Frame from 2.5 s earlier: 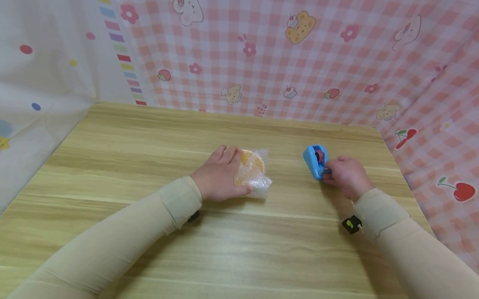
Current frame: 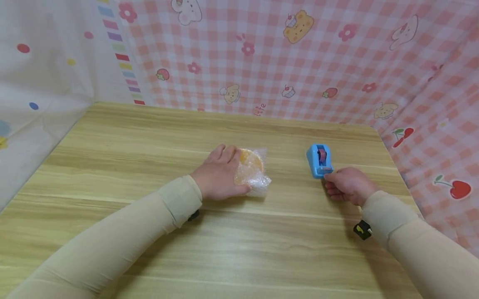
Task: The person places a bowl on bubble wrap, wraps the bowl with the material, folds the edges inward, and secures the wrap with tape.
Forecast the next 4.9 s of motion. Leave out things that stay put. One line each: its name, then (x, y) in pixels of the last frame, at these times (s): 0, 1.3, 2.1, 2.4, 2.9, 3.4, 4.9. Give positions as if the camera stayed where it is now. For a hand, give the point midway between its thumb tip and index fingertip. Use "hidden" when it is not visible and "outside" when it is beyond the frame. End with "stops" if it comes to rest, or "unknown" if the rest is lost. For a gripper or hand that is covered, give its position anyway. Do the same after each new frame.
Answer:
piece of clear tape: hidden hidden hidden (324, 170) (325, 171) (335, 172) (250, 163)
right hand: (320, 179) (320, 178) (321, 176) (323, 174) (323, 178) (328, 177) (249, 167)

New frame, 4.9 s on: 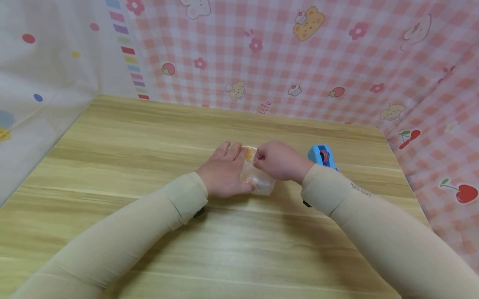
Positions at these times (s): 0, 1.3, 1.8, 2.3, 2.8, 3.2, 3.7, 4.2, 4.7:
right hand: (254, 165) (244, 168) (244, 168) (250, 167) (251, 167) (253, 162) (253, 154) stops

